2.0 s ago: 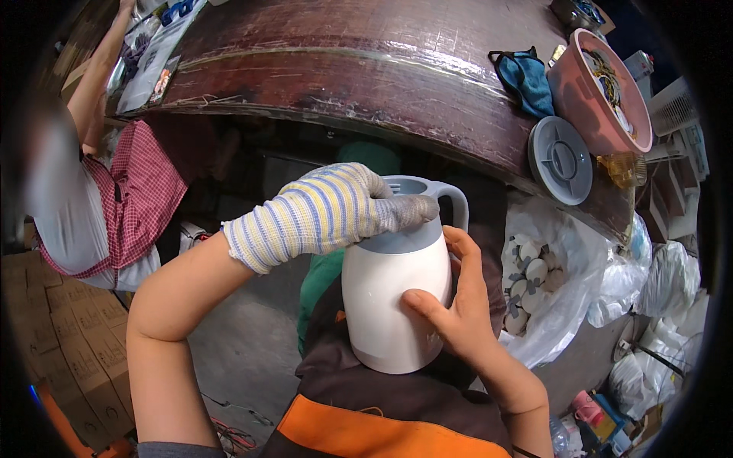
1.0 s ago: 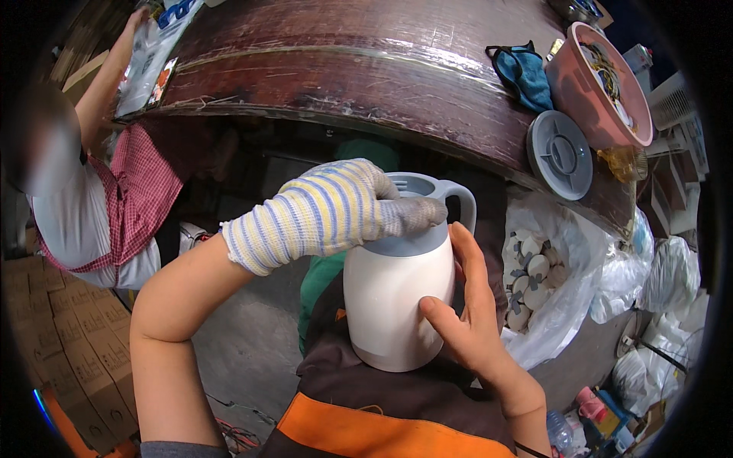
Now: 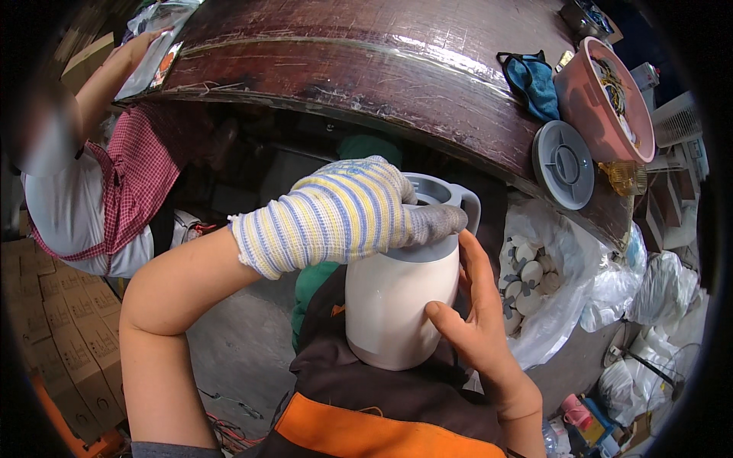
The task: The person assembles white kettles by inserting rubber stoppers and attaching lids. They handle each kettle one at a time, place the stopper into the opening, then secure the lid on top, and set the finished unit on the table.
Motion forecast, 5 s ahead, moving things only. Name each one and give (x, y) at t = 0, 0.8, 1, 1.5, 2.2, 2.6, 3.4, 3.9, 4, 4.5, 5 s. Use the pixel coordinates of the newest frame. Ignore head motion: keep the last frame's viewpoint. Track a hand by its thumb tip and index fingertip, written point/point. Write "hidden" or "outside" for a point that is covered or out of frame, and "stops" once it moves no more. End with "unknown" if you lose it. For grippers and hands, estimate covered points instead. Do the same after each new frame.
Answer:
white kettle with grey handle: (402, 281) (402, 281) (402, 280) (403, 281) (402, 281) (402, 280) (401, 278) (396, 275) (393, 272) (419, 202) (428, 200)
left hand: (453, 225)/(398, 223) (434, 223)/(405, 223) (431, 222)/(406, 223) (437, 224)/(401, 223) (441, 218)/(394, 222) (439, 221)/(396, 224) (448, 220)/(390, 222) (429, 211)/(386, 211) (418, 212)/(383, 210) (349, 239)/(353, 165) (345, 236)/(341, 145)

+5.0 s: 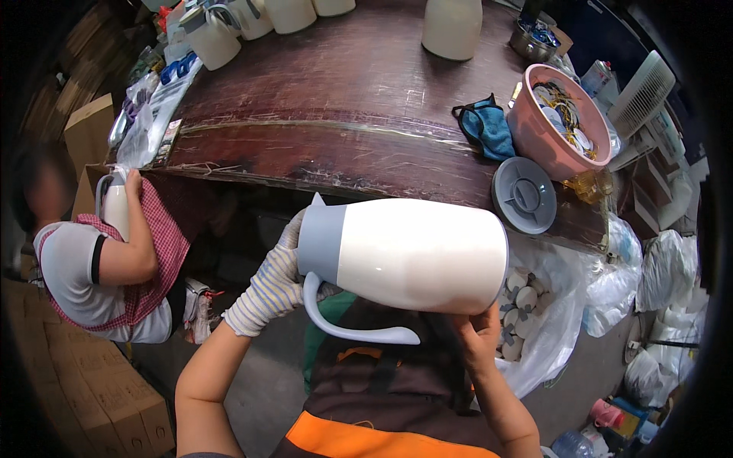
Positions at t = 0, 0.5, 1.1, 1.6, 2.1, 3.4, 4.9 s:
white kettle with grey handle: (403, 254) (396, 258) (379, 307) (385, 306) (389, 305) (427, 273) (382, 301)
left hand: (339, 292)/(328, 220) (314, 301)/(322, 248) (358, 245)/(356, 264) (382, 250)/(376, 256) (386, 245)/(374, 236) (416, 272)/(415, 247) (413, 226)/(410, 209)
right hand: (457, 315)/(469, 289) (466, 302)/(482, 266) (420, 349)/(438, 291) (414, 345)/(435, 290) (414, 342)/(435, 288) (498, 328)/(514, 317) (425, 344)/(411, 315)

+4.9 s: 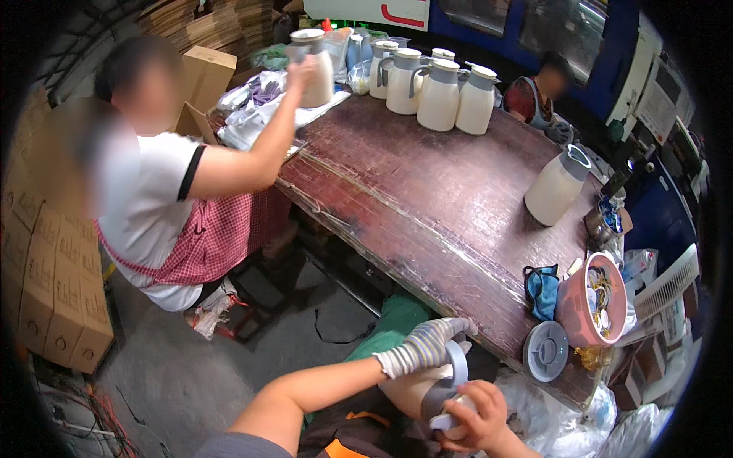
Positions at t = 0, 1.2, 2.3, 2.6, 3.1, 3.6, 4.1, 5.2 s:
white kettle with grey handle: (421, 389) (428, 369) (433, 380) (465, 386) (465, 375) (460, 368) (453, 370) (462, 371)
white kettle lid: (456, 419) (478, 387) (479, 385) (495, 354) (489, 330) (485, 321) stops
round blue tag with gold string: hidden hidden hidden hidden (583, 305) (618, 302) (641, 272) (619, 303)
left hand: (466, 345)/(469, 332) (435, 407)/(449, 386) (442, 442)/(442, 432) (464, 413)/(463, 413) (478, 384)/(476, 382) (478, 375)/(474, 371) (471, 382)/(470, 378) (469, 386)/(467, 384)
right hand: (440, 430)/(449, 405) (462, 400)/(477, 363) (454, 420)/(474, 365) (514, 386)/(535, 342) (584, 311)/(589, 304) (628, 297)/(625, 295) (643, 273)/(642, 267) (622, 304)/(622, 305)

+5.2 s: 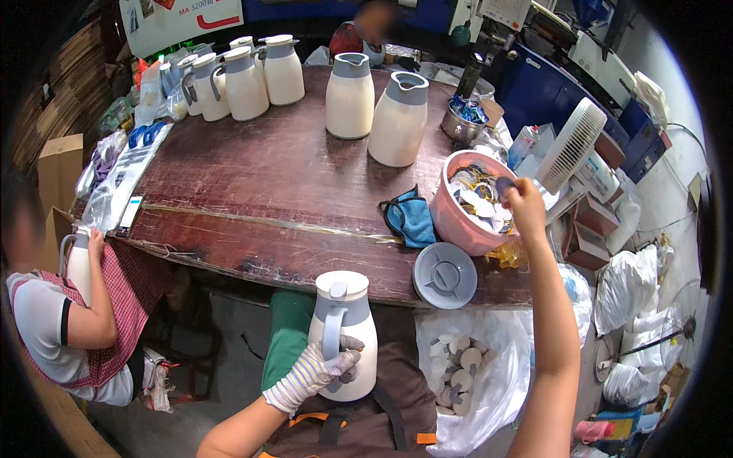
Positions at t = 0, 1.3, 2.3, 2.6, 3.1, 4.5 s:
round blue tag with gold string: (505, 188) (514, 177) (501, 188) (514, 188) (507, 187) (428, 155)
left hand: (358, 353)/(361, 350) (355, 350)/(355, 348) (353, 351)/(355, 349) (356, 350)/(356, 348) (357, 349)/(356, 348) (431, 165)/(427, 157)
right hand: (509, 187)/(510, 187) (518, 179)/(516, 176) (503, 190)/(504, 184) (513, 184)/(512, 178) (513, 183)/(516, 179) (461, 206)/(459, 197)

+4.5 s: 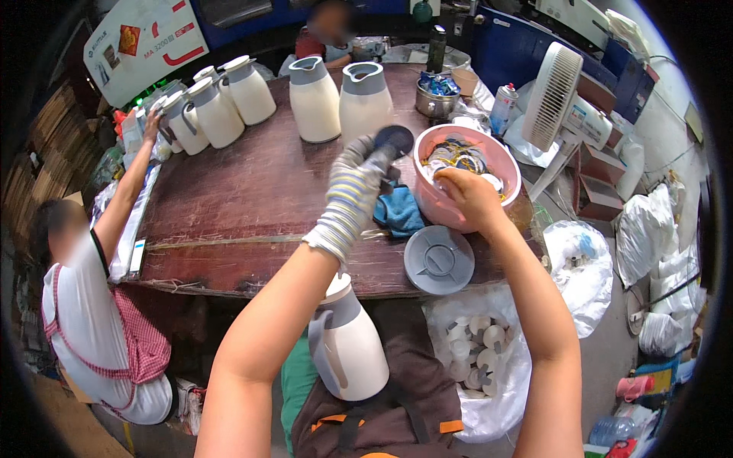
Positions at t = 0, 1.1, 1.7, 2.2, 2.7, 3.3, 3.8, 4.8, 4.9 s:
white kettle with grey handle: (348, 343) (348, 343) (348, 343) (348, 343) (345, 341) (348, 341) (348, 344) (277, 347) (236, 314)
white kettle lid: (337, 285) (337, 285) (337, 285) (337, 285) (336, 283) (336, 282) (334, 284) (242, 291) (189, 256)
round blue tag with gold string: (393, 141) (373, 323) (313, 332) (317, 335) (345, 316) (349, 315) (376, 308) (243, 341) (193, 304)
left hand: (392, 150)/(388, 143) (305, 326)/(306, 315) (299, 330)/(303, 327) (309, 349)/(299, 332) (276, 410)/(266, 376) (333, 353)/(305, 318) (321, 332)/(297, 309) (240, 363)/(245, 346) (200, 334)/(203, 319)
right hand: (442, 185)/(439, 175) (378, 315)/(383, 317) (368, 333)/(363, 340) (335, 341)/(319, 319) (349, 315)/(344, 289) (346, 317)/(349, 286) (374, 307)/(375, 300) (364, 354)/(361, 351) (359, 355)/(357, 351)

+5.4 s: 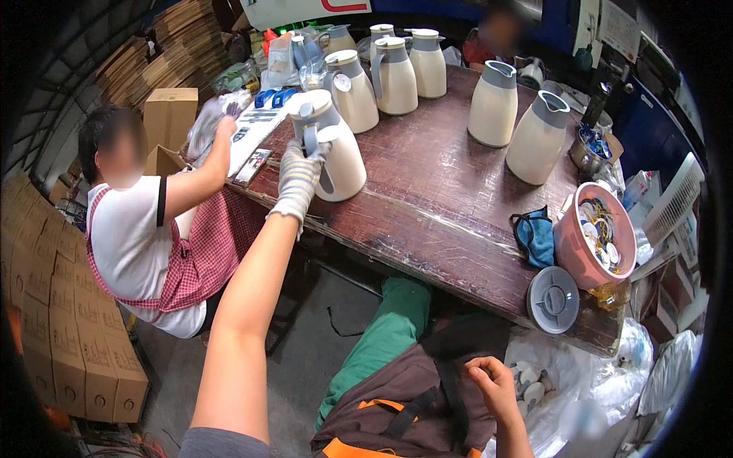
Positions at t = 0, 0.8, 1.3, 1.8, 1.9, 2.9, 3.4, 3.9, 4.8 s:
white kettle with grey handle: (331, 152) (328, 133) stops
round blue tag with gold string: hidden (526, 297) (449, 364) (443, 354) (450, 353) (454, 296) (493, 331) (526, 332) (432, 382)
white kettle with grey handle: (494, 105) (494, 105) (478, 122) (459, 135) (455, 147) (477, 337) (477, 337) (456, 342) (474, 339)
left hand: (329, 144)/(313, 140) (496, 247)/(504, 246) (549, 129)/(548, 97) (459, 133)/(449, 110) (455, 137)/(442, 116) (453, 296)/(453, 290) (475, 325)/(490, 314) (460, 323)/(454, 309) (471, 325)/(464, 300)
right hand: (472, 370)/(470, 367) (514, 303)/(511, 299) (450, 372)/(453, 369) (451, 364)/(450, 361) (459, 360)/(456, 358) (481, 345)/(481, 343) (483, 337)/(500, 307) (537, 333)/(532, 331) (451, 395)/(448, 397)

